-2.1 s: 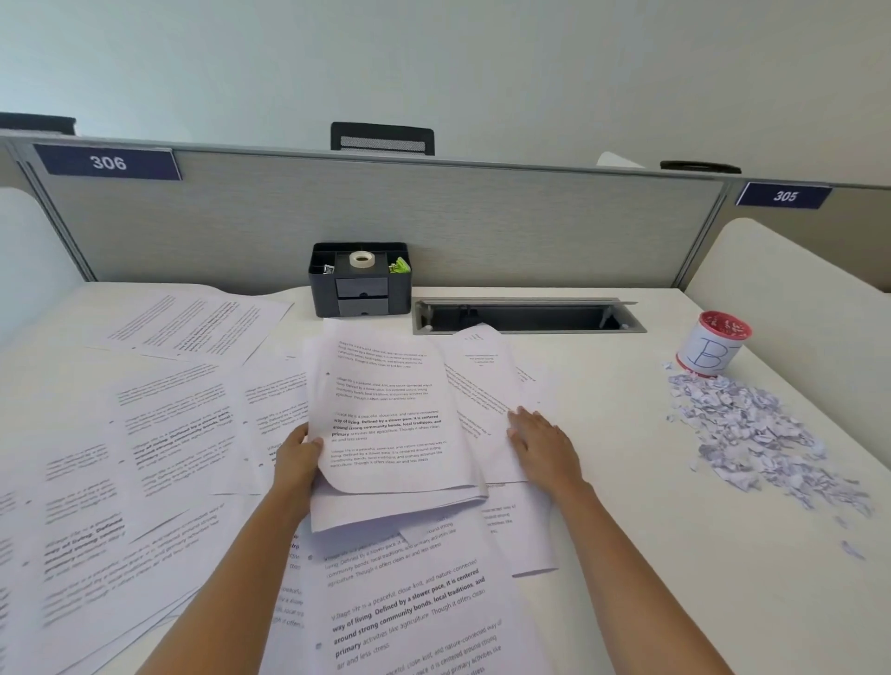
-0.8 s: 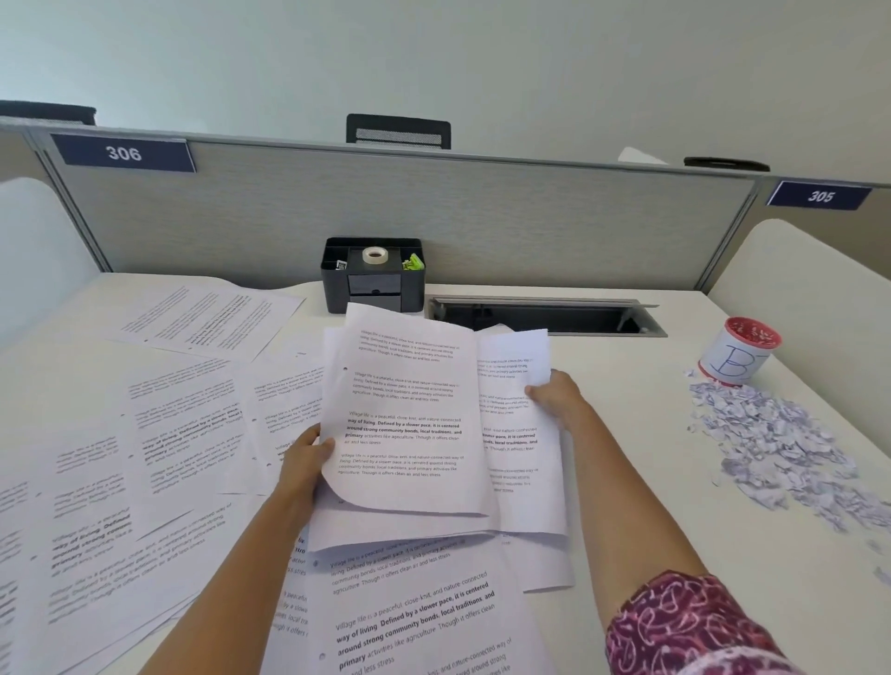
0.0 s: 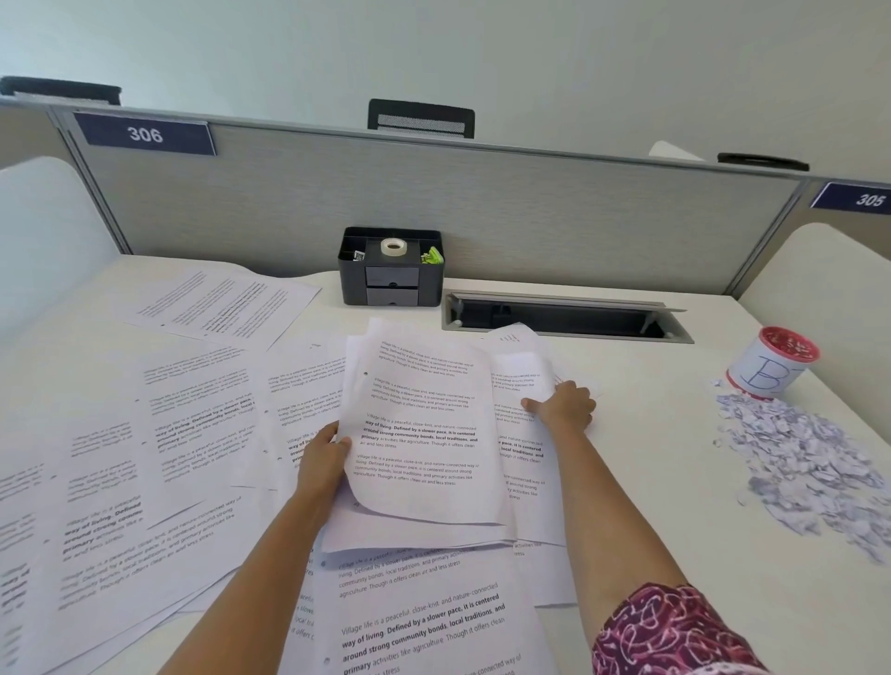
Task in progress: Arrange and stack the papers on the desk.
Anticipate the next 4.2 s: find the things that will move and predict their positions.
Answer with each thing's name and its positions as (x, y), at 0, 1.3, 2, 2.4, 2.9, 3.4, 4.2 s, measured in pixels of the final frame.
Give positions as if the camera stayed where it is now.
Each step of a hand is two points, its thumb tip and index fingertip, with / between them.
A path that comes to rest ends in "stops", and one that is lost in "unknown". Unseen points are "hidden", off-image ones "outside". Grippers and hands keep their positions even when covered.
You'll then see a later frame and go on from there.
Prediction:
stack of printed papers: (422, 438) (423, 439) (417, 491) (419, 458) (423, 453) stops
printed paper sheet: (526, 445) (528, 447) (475, 361) (421, 441) stops
small bunch of printed sheets: (515, 340) (515, 340) (515, 340) (515, 340) (529, 412) (532, 406) (564, 348)
left hand: (344, 452)/(356, 429) (345, 450)/(353, 427) (339, 419)/(360, 430) (342, 411)/(366, 435) (356, 439)/(360, 434) stops
right hand: (524, 399)/(564, 392) (526, 411)/(548, 404) (527, 307)/(542, 295) (461, 408)/(478, 381) (546, 399)/(593, 403) (537, 400)/(572, 374) (595, 331)/(616, 328)

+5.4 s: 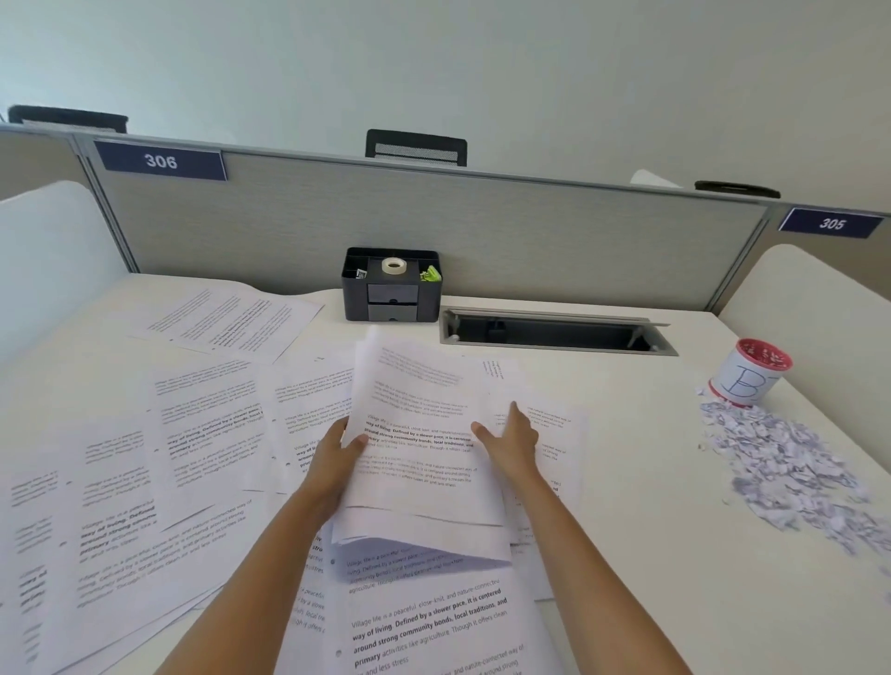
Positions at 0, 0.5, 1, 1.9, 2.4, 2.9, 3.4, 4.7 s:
stack of printed papers: (422, 445) (437, 326) (409, 396) (342, 329) (367, 440) (373, 429) (363, 403) (419, 409)
bunch of printed sheets: (156, 494) (156, 494) (156, 494) (156, 494) (156, 494) (156, 494) (156, 494) (198, 456)
left hand: (365, 436)/(363, 421) (367, 365)/(365, 343) (354, 368)/(359, 352) (295, 364)/(301, 345) (275, 398)/(278, 375) (285, 388)/(279, 369) (301, 430)/(302, 409) (150, 453)/(65, 464)
right hand: (476, 422)/(515, 404) (492, 365)/(495, 352) (460, 397)/(466, 371) (417, 393)/(424, 367) (454, 418)/(466, 410) (458, 411)/(470, 403) (427, 430)/(442, 421) (461, 443)/(469, 431)

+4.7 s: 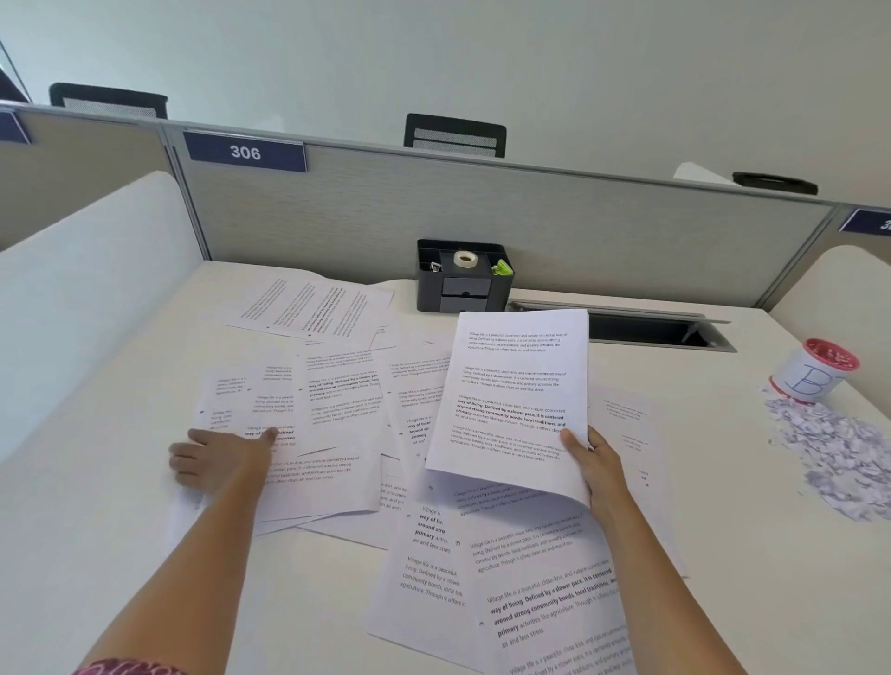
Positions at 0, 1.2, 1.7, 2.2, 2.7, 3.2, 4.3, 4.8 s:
stack of printed papers: (515, 401) (512, 413) (509, 413) (509, 415) (505, 425) (500, 430) (473, 423) (485, 390)
bunch of printed sheets: (297, 438) (335, 427) (348, 413) (343, 403) (329, 353) (436, 307) (476, 413) (492, 368)
left hand: (271, 436)/(199, 445) (296, 423)/(257, 414) (333, 399)/(297, 399) (282, 419)/(288, 398) (246, 369)/(266, 328) (365, 354)/(367, 325) (420, 436)/(415, 449) (424, 418)/(419, 392)
right hand: (561, 434)/(562, 422) (559, 445)/(562, 433) (556, 445)/(561, 436) (556, 447)/(560, 436) (551, 449)/(553, 437) (545, 443)/(546, 430) (517, 445)/(508, 454) (532, 424)/(538, 403)

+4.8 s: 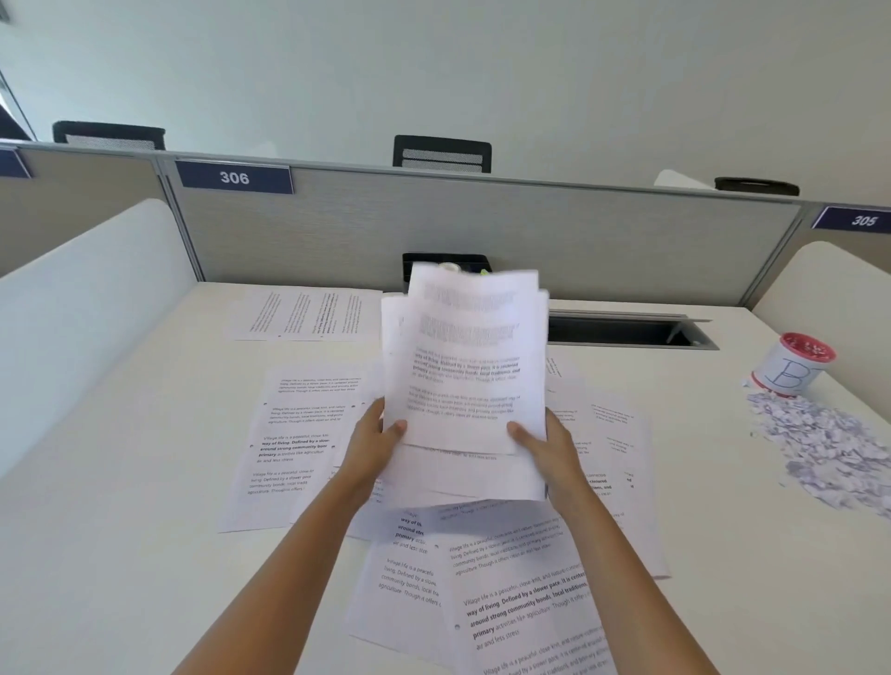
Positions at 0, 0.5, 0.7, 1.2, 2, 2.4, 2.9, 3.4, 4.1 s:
stack of printed papers: (464, 392) (478, 391) (479, 388) (480, 402) (477, 395) (466, 392) (466, 389) (420, 314) (469, 385)
left hand: (404, 421)/(400, 396) (427, 365)/(417, 342) (423, 344)/(417, 324) (406, 274)/(423, 290) (425, 351)/(429, 347) (429, 365)/(426, 345) (433, 368)/(432, 356) (379, 330)/(378, 318) (380, 357)/(371, 334)
right hand: (510, 423)/(516, 403) (515, 402)/(521, 390) (522, 384)/(530, 368) (574, 300)/(573, 291) (531, 372)/(525, 362) (515, 375)/(521, 352) (508, 383)/(509, 365) (529, 372)/(537, 351) (544, 392)/(552, 376)

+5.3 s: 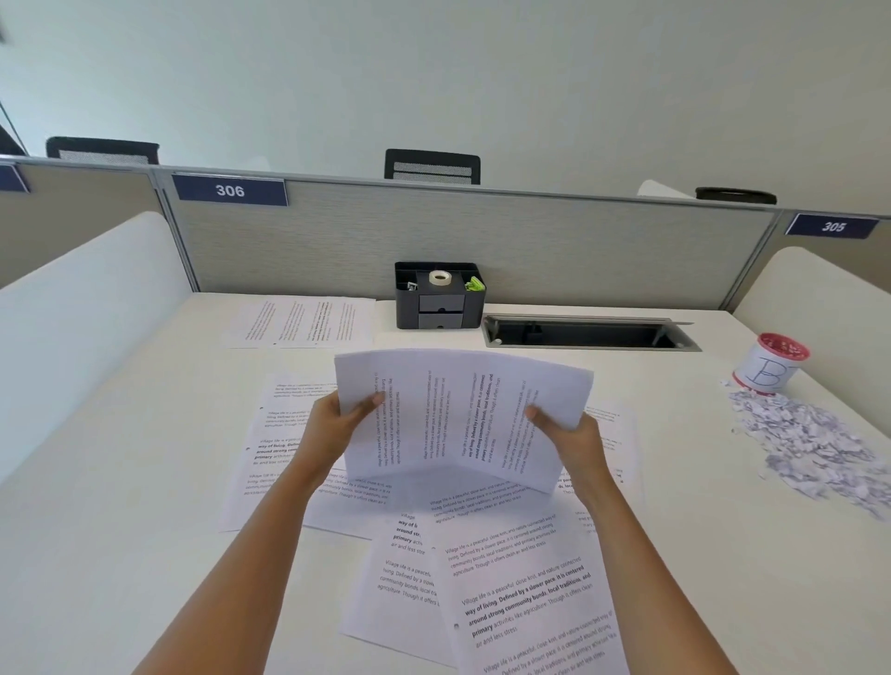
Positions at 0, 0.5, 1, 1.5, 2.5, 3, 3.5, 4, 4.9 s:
stack of printed papers: (458, 416) (457, 410) (448, 374) (437, 380) (454, 312) (468, 309) (470, 312) (478, 341) (450, 418)
printed paper sheet: (299, 322) (299, 322) (299, 322) (299, 322) (307, 310) (311, 315) (312, 304) (347, 294) (438, 383)
left hand: (382, 392)/(382, 391) (373, 377)/(359, 362) (428, 412)/(420, 397) (395, 389)/(397, 376) (360, 350)/(346, 334) (347, 350)/(319, 333) (323, 344)/(297, 329) (315, 331)/(320, 319) (393, 406)/(382, 395)
right hand: (528, 402)/(538, 394) (532, 402)/(536, 399) (495, 408)/(503, 406) (485, 405)/(485, 398) (480, 347)/(483, 340) (485, 343)/(490, 339) (490, 351)/(493, 342) (499, 362)/(507, 364) (504, 425)/(494, 423)

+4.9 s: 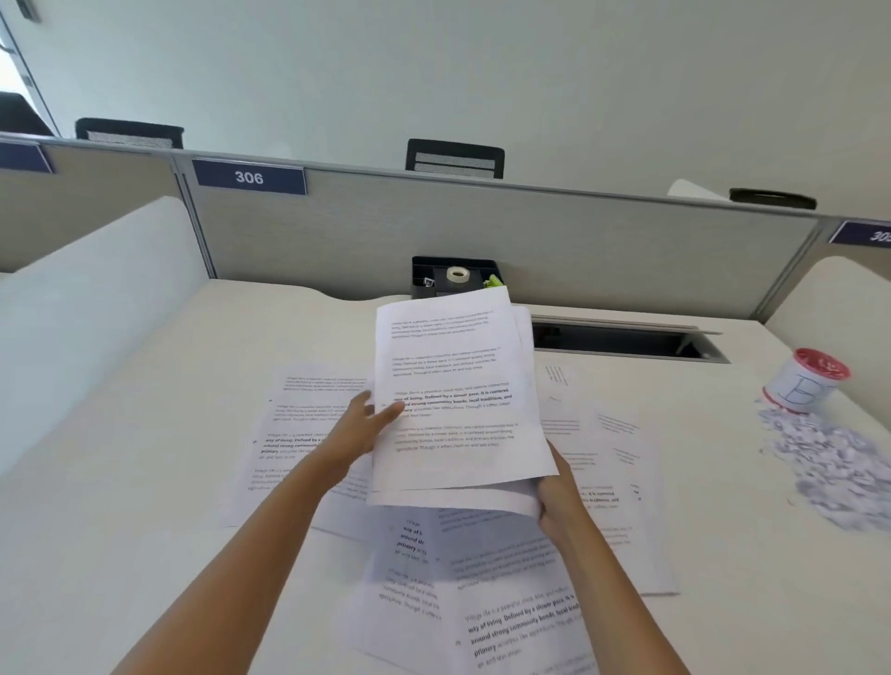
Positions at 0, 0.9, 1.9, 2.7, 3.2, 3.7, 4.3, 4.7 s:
stack of printed papers: (462, 425) (457, 483) (452, 522) (463, 460) (484, 410) (488, 416) (489, 418) (487, 400)
printed paper sheet: (452, 390) (455, 470) hidden hidden hidden hidden hidden hidden
few printed paper sheets: (613, 494) (591, 476) (517, 396) (460, 447) hidden hidden hidden hidden
left hand: (405, 410)/(394, 397) (406, 490)/(411, 475) (384, 449)/(413, 469) (412, 452)/(417, 436) (438, 376)/(434, 357) (432, 296)/(443, 312) (422, 313)/(431, 325) (431, 319)/(432, 320)
right hand: (519, 435)/(509, 431) (608, 500)/(654, 501) (607, 397)/(605, 393) (512, 455)/(511, 449) (539, 382)/(547, 370) (585, 313)/(585, 310) (597, 328)/(576, 326) (563, 351)/(563, 341)

